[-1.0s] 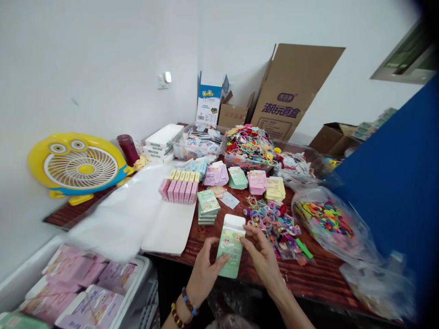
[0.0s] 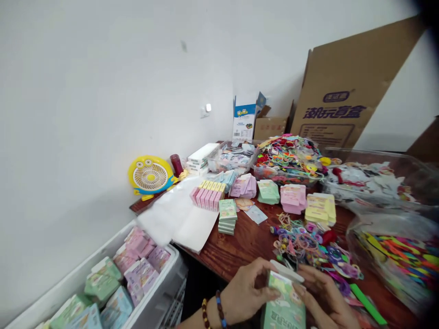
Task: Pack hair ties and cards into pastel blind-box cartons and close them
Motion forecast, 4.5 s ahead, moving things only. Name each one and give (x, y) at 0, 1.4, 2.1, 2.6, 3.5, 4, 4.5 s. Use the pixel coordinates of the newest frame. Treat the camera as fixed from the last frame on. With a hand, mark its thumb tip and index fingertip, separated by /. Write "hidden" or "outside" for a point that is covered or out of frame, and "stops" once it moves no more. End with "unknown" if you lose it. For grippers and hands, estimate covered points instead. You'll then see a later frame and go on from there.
green blind-box carton: (285, 303) (270, 317) (271, 315) (270, 316) (240, 249) (245, 252) (248, 249)
pale blue card: (256, 215) (256, 215) (256, 215) (256, 215) (256, 215) (258, 214) (269, 227)
left hand: (285, 298)/(280, 276) (274, 297)/(277, 275) (272, 295)/(275, 274) (274, 295)/(273, 284) (249, 264)/(237, 238) (251, 268)/(240, 242) (254, 269)/(242, 243)
right hand: (299, 287)/(293, 269) (285, 286)/(270, 282) (286, 291)/(272, 280) (283, 294)/(274, 284) (255, 219)/(263, 213) (266, 215)/(267, 215) (278, 220)/(277, 223)

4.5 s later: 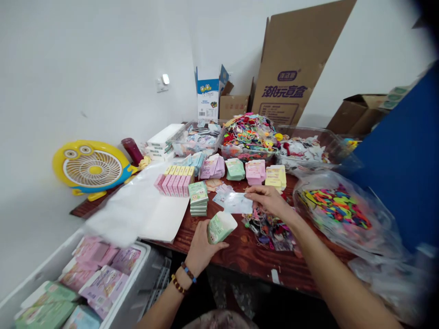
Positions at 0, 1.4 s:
green blind-box carton: (221, 227) (240, 242)
left hand: (227, 243)/(215, 223) (243, 256)/(234, 234)
right hand: (245, 195)/(244, 198) (294, 242)/(293, 242)

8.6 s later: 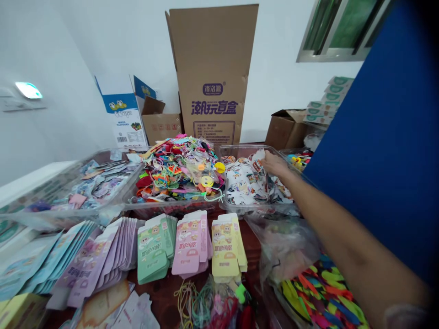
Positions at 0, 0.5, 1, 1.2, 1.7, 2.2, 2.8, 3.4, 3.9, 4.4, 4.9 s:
bunch of white stickers: (257, 163) (260, 147) (338, 323) outside hidden hidden hidden hidden hidden hidden hidden
right hand: (261, 161)/(263, 157) (266, 145)/(266, 140) (319, 245)/(299, 218) outside/(333, 304) outside outside unknown

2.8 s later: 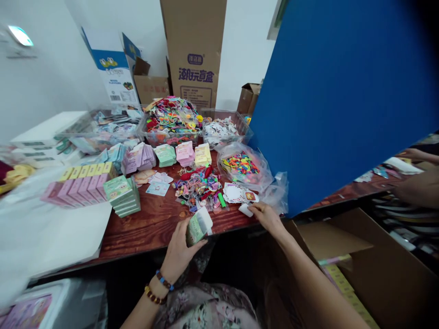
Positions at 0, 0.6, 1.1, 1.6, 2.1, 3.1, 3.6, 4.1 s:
green blind-box carton: (198, 226) (212, 223) (204, 227) (201, 227) (195, 224) (193, 226) (195, 225) (195, 219)
small white sticker: (246, 210) (224, 217) hidden hidden hidden hidden hidden hidden
purple hair tie: hidden hidden hidden hidden hidden (218, 197) (200, 214) hidden
left hand: (203, 238)/(193, 219) (211, 239)/(204, 218) (205, 243)/(198, 220) (201, 241)/(193, 220) (195, 237)/(188, 219) (193, 238)/(184, 220) (201, 238)/(189, 219) (203, 230)/(186, 214)
right hand: (249, 207)/(248, 210) (224, 214)/(224, 215) (216, 220)/(214, 218) (225, 202)/(224, 205) (224, 206)/(224, 207) (216, 195)/(219, 199) (205, 216)/(204, 222) (201, 226)/(204, 215)

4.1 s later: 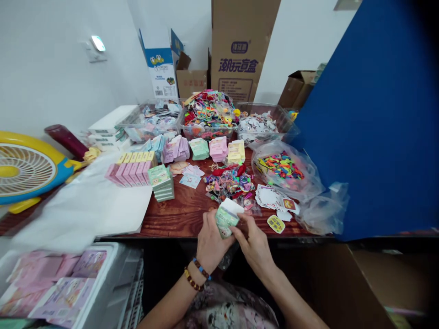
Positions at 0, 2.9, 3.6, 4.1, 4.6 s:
neon multicolored trinket: hidden hidden (292, 163) (238, 196) (229, 201)
left hand: (234, 231)/(218, 211) (227, 220)/(222, 208) (229, 220)/(224, 205) (231, 214)/(225, 197) (225, 214)/(219, 198)

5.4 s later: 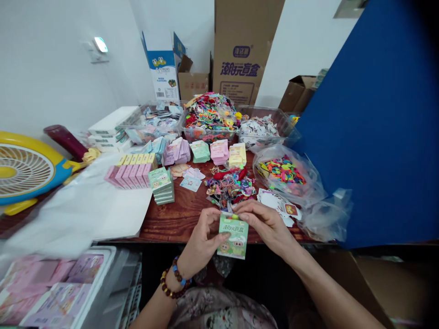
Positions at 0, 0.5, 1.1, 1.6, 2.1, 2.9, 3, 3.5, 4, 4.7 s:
green blind-box carton: (233, 237) (232, 239) (228, 241) (231, 246) (226, 244) (159, 176) (157, 173) (170, 177) (189, 205) (140, 192)
stack of closed green cartons: (162, 186) (162, 186) (162, 186) (162, 186) (162, 186) (162, 186) (162, 186) (162, 188) (170, 213) (119, 197)
left hand: (230, 233)/(221, 216) (231, 237)/(222, 217) (227, 237)/(223, 216) (229, 242)/(228, 220) (224, 240)/(224, 220) (135, 185)/(142, 182) (135, 188)/(146, 186) (148, 180)/(167, 184) (154, 204)/(157, 215) (101, 198)/(106, 205)
right hand: (241, 215)/(236, 218) (237, 224)/(228, 218) (237, 228)/(223, 219) (239, 230)/(227, 223) (235, 235)/(224, 221) (165, 191)/(153, 172) (162, 187)/(152, 170) (169, 180)/(168, 174) (193, 203)/(187, 202) (148, 197)/(148, 202)

